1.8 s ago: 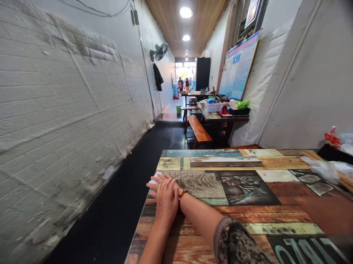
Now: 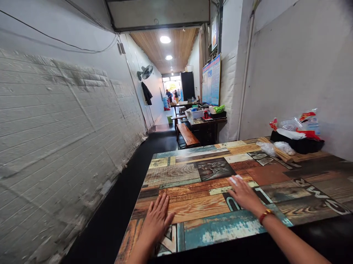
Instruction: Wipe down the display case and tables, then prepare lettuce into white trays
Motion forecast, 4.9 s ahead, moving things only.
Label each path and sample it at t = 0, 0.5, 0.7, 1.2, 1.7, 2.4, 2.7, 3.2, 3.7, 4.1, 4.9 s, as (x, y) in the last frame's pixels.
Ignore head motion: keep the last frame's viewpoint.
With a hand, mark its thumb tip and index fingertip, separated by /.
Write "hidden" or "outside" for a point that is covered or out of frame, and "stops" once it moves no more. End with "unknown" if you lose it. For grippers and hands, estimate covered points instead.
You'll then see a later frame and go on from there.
white wiping tissue: (236, 180) (192, 204) (220, 186) (169, 204) (224, 184) (274, 182) (233, 174) (226, 182) (191, 181) (183, 193) hidden
left hand: (174, 213)/(170, 197) (171, 217)/(165, 201) (171, 217)/(166, 201) (163, 215)/(165, 202) (165, 214)/(165, 202) (167, 213)/(166, 200) (169, 214)/(168, 200) (169, 215)/(168, 202) stops
right hand: (230, 191)/(229, 181) (192, 232)/(186, 212) (215, 201)/(212, 188) (163, 233)/(163, 210) (219, 199)/(215, 187) (261, 189)/(261, 179) (226, 185)/(226, 175) (223, 196)/(218, 185) (188, 196)/(186, 185) (188, 197)/(179, 192) (187, 199)/(183, 191)

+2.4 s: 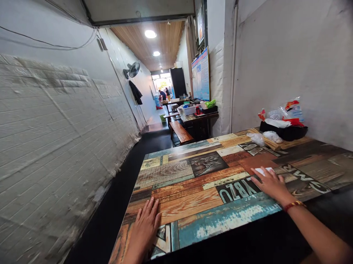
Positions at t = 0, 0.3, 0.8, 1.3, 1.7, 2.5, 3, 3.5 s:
white wiping tissue: (263, 172) (224, 167) (218, 176) (183, 179) (174, 193) hidden hidden hidden
right hand: (251, 179)/(251, 170) (218, 179)/(217, 170) (215, 190)/(210, 180) (180, 195)/(178, 183) (180, 196)/(170, 192) (179, 198)/(175, 190) stops

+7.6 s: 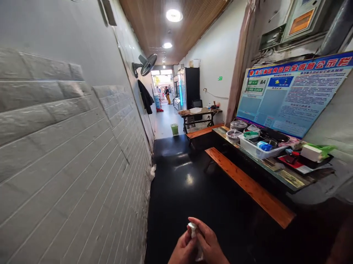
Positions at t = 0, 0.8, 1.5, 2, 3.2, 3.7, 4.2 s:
white wiping tissue: (193, 231) (168, 144) (169, 122) (164, 117) (174, 108) (172, 108) (168, 102)
left hand: (197, 237)/(202, 233) (166, 141)/(167, 146) (169, 121)/(170, 123) (165, 116)/(164, 119) (165, 107)/(165, 109) (162, 103)/(162, 105) (161, 101)/(161, 102)
right hand: (195, 231)/(189, 221) (170, 140)/(171, 142) (169, 123)/(168, 123) (164, 117)/(163, 116) (174, 107)/(175, 108) (172, 108)/(172, 109) (169, 101)/(169, 102)

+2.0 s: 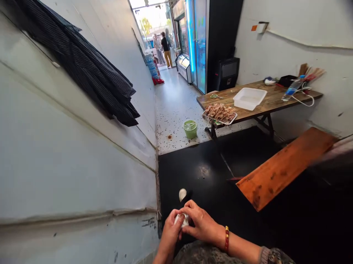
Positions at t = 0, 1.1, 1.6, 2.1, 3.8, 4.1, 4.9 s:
white wiping tissue: (181, 220) (190, 96) (182, 92) (170, 72) (154, 59) (157, 55) (157, 51)
left hand: (184, 213)/(184, 218) (167, 97)/(168, 102) (156, 79)/(158, 84) (153, 69)/(154, 74) (154, 57)/(154, 59) (158, 54)/(157, 55) (157, 51)/(158, 52)
right hand: (186, 231)/(177, 217) (191, 94)/(192, 95) (182, 91)/(182, 92) (171, 70)/(171, 72) (155, 44)/(154, 40) (159, 48)/(160, 46) (158, 51)/(157, 52)

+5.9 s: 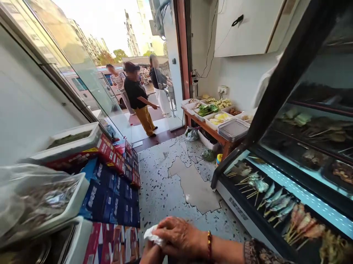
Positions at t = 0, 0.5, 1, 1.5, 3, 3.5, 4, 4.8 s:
white wiping tissue: (154, 235) (168, 143) (167, 126) (172, 119) hidden hidden hidden hidden
right hand: (159, 259)/(150, 242) (169, 151)/(168, 145) (177, 127)/(175, 127) (182, 129)/(182, 132) unknown

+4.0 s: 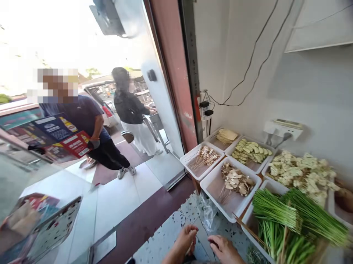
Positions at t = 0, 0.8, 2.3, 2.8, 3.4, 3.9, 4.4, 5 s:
left hand: (200, 227)/(199, 230) (184, 209)/(185, 214) outside unknown
right hand: (211, 245)/(203, 243) (211, 228)/(208, 229) outside unknown

